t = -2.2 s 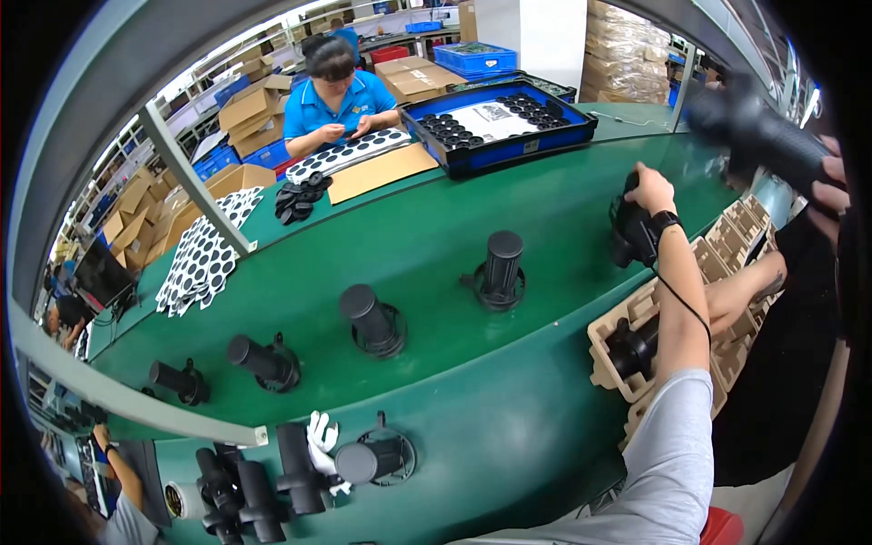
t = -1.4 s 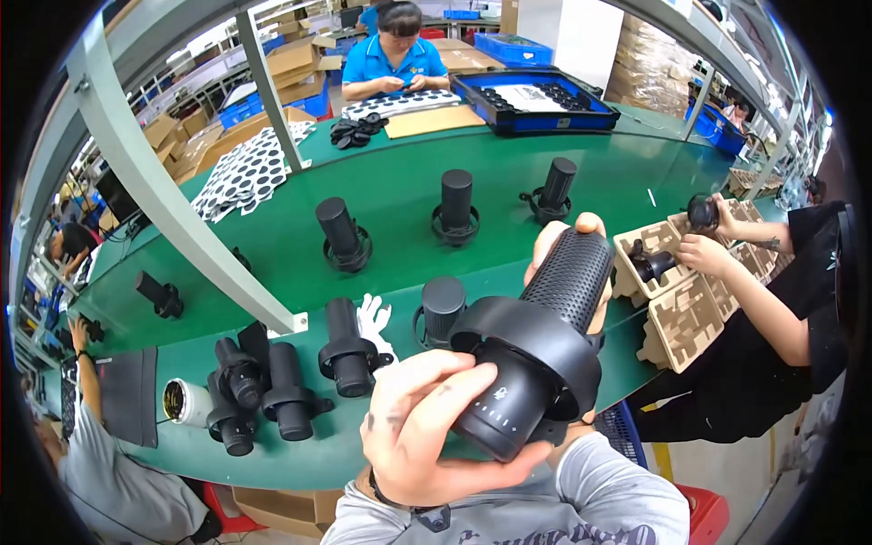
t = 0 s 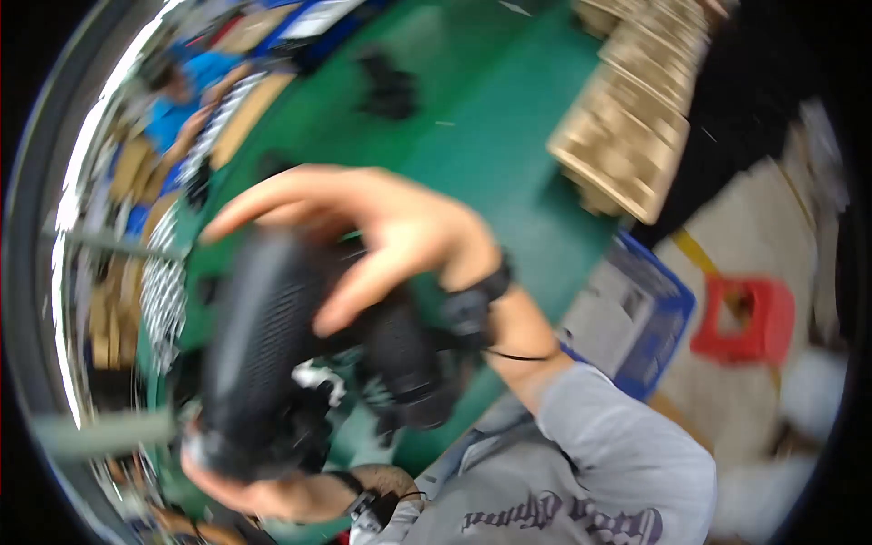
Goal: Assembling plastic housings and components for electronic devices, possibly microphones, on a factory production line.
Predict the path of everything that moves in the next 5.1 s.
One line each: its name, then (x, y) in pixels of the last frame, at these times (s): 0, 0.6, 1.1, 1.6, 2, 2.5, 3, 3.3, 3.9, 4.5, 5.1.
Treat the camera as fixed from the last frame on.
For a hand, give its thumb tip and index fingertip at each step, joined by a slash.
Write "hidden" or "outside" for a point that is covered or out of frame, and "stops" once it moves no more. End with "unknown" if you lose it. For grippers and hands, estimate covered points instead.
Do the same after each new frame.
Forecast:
black microphone with ring mount: (262, 357) (288, 408) (290, 419) (383, 229) (331, 273) (331, 273) (331, 273) (331, 273) hidden hidden hidden
black microphone with ring mount: (402, 357) hidden hidden (497, 258) (503, 265) (363, 369) (366, 374) (349, 385) (340, 355) (366, 378) (409, 200)
left hand: (241, 455)/(193, 448) (401, 450)/(407, 478) (416, 463)/(431, 482) (377, 489)/(372, 510) (377, 485)/(373, 502) (399, 471)/(300, 417) (414, 465)/(298, 452) (404, 473)/(290, 449) (375, 464)/(347, 465) (415, 478)/(422, 484) (366, 506)/(371, 522)
right hand: (329, 350)/(221, 232) (350, 269)/(277, 204) (417, 266)/(302, 184) (458, 195)/(434, 125) (470, 196)/(450, 96) (430, 108)/(369, 127) (372, 126)/(333, 160) (339, 137)/(315, 181) (370, 137)/(305, 172) (324, 175)/(295, 223) (379, 133)/(395, 137)

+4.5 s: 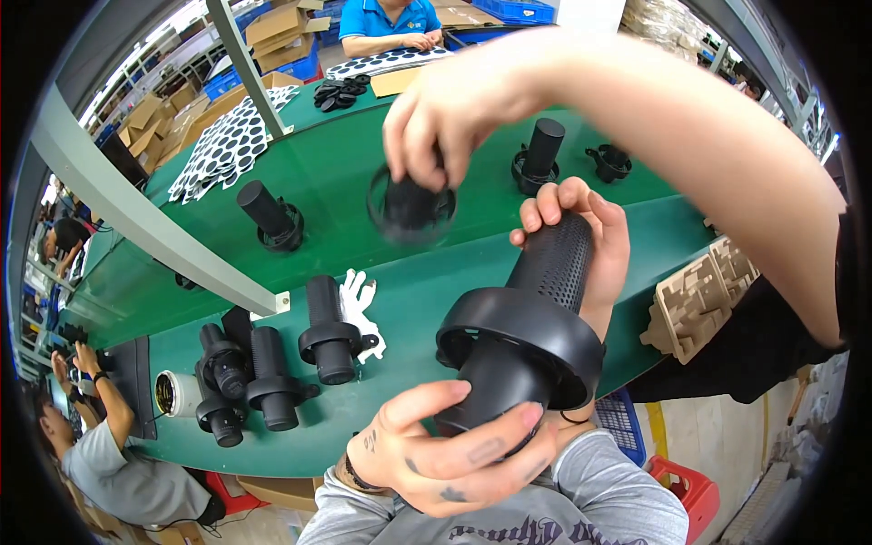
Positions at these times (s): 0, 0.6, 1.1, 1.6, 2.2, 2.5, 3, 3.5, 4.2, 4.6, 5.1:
black microphone with ring mount: (526, 334) (572, 243) (607, 243) (607, 243) (607, 243) (607, 243) (607, 243) (607, 243) hidden hidden hidden
black microphone with ring mount: (610, 162) (610, 162) (610, 162) (613, 161) (627, 139) (497, 413) (523, 367) (539, 389) (540, 410) (528, 413) hidden
black microphone with ring mount: (538, 157) (538, 157) (538, 157) (538, 157) (576, 53) (466, 318) (448, 313) (485, 302) (514, 310) (509, 312) (504, 320)
left hand: (509, 439)/(523, 444) (439, 454)/(441, 472) (419, 409)/(426, 383) (424, 349)/(417, 347) (411, 343)/(383, 302) (449, 395)/(329, 279) (433, 395)/(383, 334) (460, 405)/(495, 399) (494, 435)/(397, 333) (464, 412)/(457, 363) (480, 422)/(433, 368)
right hand: (600, 192)/(562, 199) (587, 188)/(591, 199) (624, 123)/(632, 101) (606, 143)/(594, 105) (663, 98)/(654, 47) (597, 309)/(590, 203) (540, 244)/(486, 193) (569, 235)/(505, 180) (593, 272)/(571, 182) (594, 270)/(546, 167) (600, 256)/(526, 192)

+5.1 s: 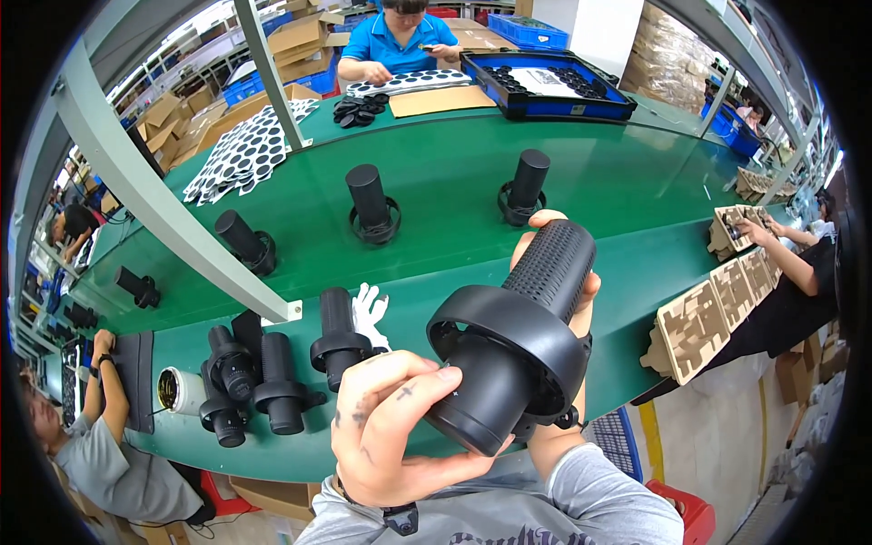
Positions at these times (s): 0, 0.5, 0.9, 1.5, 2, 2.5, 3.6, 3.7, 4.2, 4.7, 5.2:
black microphone with ring mount: hidden hidden hidden (532, 308) (529, 311) (526, 319) (533, 329) (528, 333) (495, 313) (494, 316) (504, 318)
black microphone with ring mount: (514, 335) (517, 324) (517, 335) (588, 158) (627, 155) (598, 139) (564, 137) (527, 136) (489, 140) (489, 141) (481, 147)
left hand: (488, 428)/(453, 371) (465, 414)/(514, 413) (494, 440)/(526, 451) (492, 392)/(435, 304) (510, 393)/(478, 332) (518, 405)/(476, 349) (519, 423)/(538, 399) (520, 422)/(519, 387) (495, 408)/(425, 341) (491, 400)/(425, 332) (499, 401)/(476, 321)
right hand: (603, 278)/(537, 218) (604, 279)/(535, 209) (604, 283)/(527, 217) (633, 223)/(580, 191) (645, 230)/(586, 197) (627, 215)/(566, 191) (598, 200)/(548, 196) (592, 196)/(541, 196) (584, 194)/(520, 199) (583, 194)/(517, 192) (577, 193)/(519, 197)

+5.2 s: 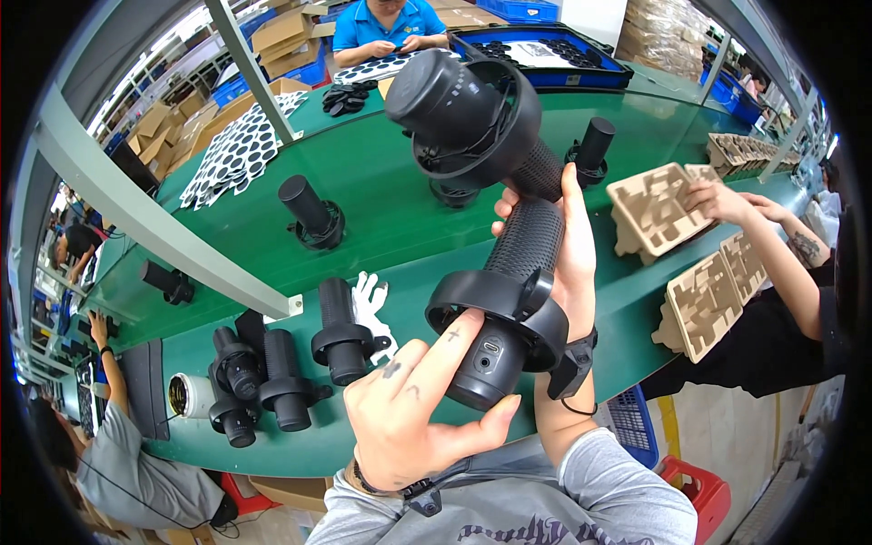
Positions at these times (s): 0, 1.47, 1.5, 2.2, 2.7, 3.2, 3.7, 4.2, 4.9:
black microphone with ring mount: (504, 304) (503, 297) (501, 298) (513, 301) (528, 292) (529, 300) (523, 307) (529, 313) (563, 378)
black microphone with ring mount: (474, 123) (463, 140) (461, 141) (455, 136) (586, 110) (521, 104) (492, 108) (561, 122) (484, 228)
left hand: (501, 393)/(471, 310) (498, 379)/(480, 318) (497, 379)/(478, 316) (538, 393)/(491, 318) (523, 383)/(493, 316) (507, 398)/(509, 335) (512, 402)/(499, 334) (505, 421)/(484, 343) (520, 437)/(503, 380)
right hand: (578, 165)/(515, 173) (560, 166)/(508, 189) (557, 166)/(505, 189) (552, 167)/(496, 194) (591, 182)/(533, 183) (588, 165)/(531, 172) (559, 166)/(508, 180) (628, 173)/(555, 150) (713, 229)/(642, 187)

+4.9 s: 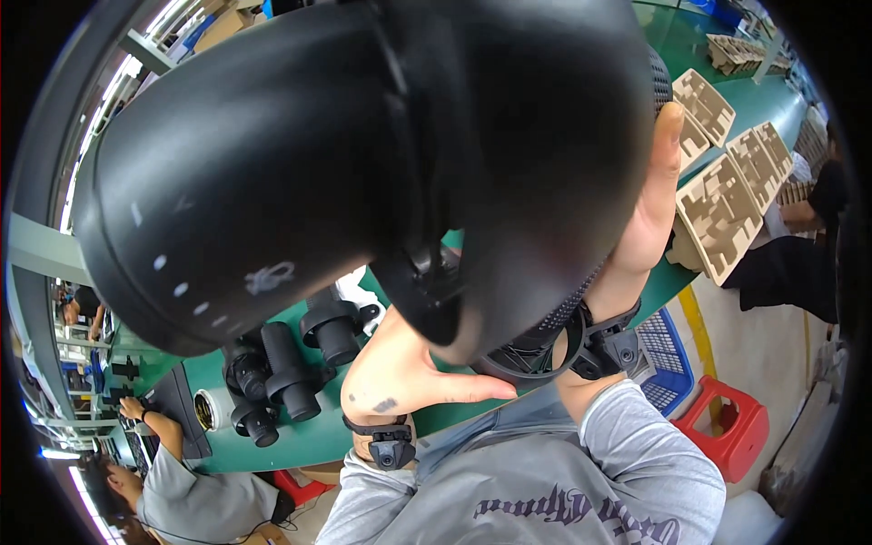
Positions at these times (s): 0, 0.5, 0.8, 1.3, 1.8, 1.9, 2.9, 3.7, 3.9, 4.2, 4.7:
black microphone with ring mount: (534, 341) (571, 277) (540, 225) (470, 241) (449, 286) (459, 281) (488, 288) (506, 269) (504, 278) (503, 283) (502, 295)
black microphone with ring mount: (395, 177) (530, 54) outside outside (447, 20) (452, 15) (439, 28) outside outside outside (480, 18)
left hand: (510, 404)/(479, 342) (533, 373)/(497, 237) (493, 303)/(470, 205) (487, 325)/(366, 266) (500, 360)/(363, 344) (504, 358)/(381, 347) (503, 399)/(538, 416) (487, 378)/(518, 383) (499, 384)/(552, 398) (511, 397)/(552, 408) (524, 409)/(546, 418)
right hand: (710, 120)/(590, 73) (719, 123)/(587, 102) (701, 123)/(610, 80) (662, 97)/(582, 64) (570, 77)/(493, 84) (572, 77)/(495, 84) (571, 76)/(489, 89) (613, 88)/(547, 73) (596, 82)/(532, 70) (588, 86)/(522, 80) (556, 88)/(481, 106)

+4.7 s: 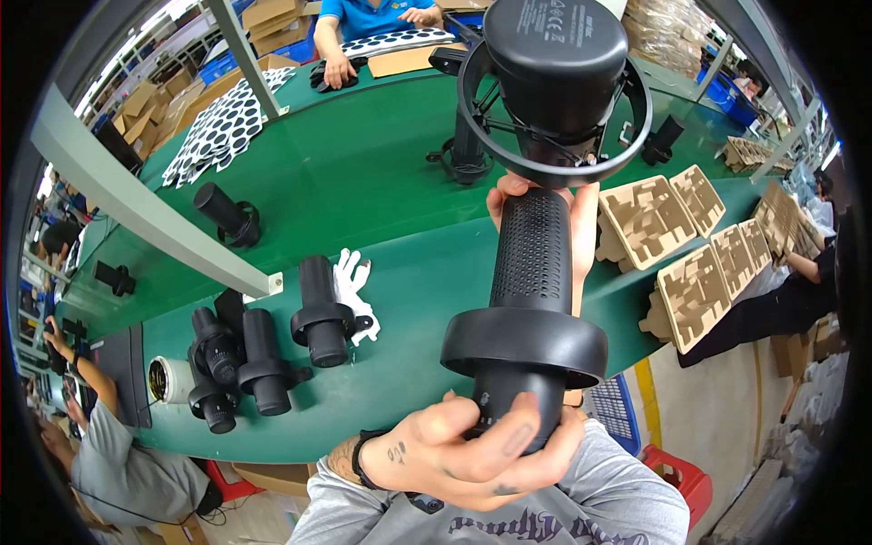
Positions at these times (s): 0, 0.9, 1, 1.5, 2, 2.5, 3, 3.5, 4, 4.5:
black microphone with ring mount: (526, 320) (478, 237) (496, 253) stops
black microphone with ring mount: (555, 89) (530, 274) (550, 315) (437, 430) (514, 460) (451, 389) (265, 331) (322, 407) (286, 485) (244, 479)
black microphone with ring mount: (661, 140) (661, 140) (661, 140) (661, 140) (661, 140) (661, 140) (676, 145) (660, 152) (638, 162) (613, 90)
black microphone with ring mount: (598, 133) (598, 133) (598, 133) (598, 133) (598, 133) (598, 133) (598, 133) (610, 137) (625, 146) (564, 28)
left hand: (524, 424)/(544, 432) (498, 271)/(476, 232) (503, 276)/(481, 234) (434, 272)/(397, 240) (508, 465)/(507, 431) (425, 397)/(408, 279) (242, 359)/(270, 317) (248, 422)/(259, 338) (226, 509)/(224, 421) (188, 498)/(185, 411)
right hand: (591, 162)/(535, 162) (609, 176)/(557, 144) (594, 162)/(561, 155) (423, 433)/(404, 416) (511, 387)/(496, 390) (695, 198)/(696, 171) (667, 133)/(688, 119) (645, 145)/(614, 102) (629, 132)/(623, 110) (629, 48)/(621, 12)

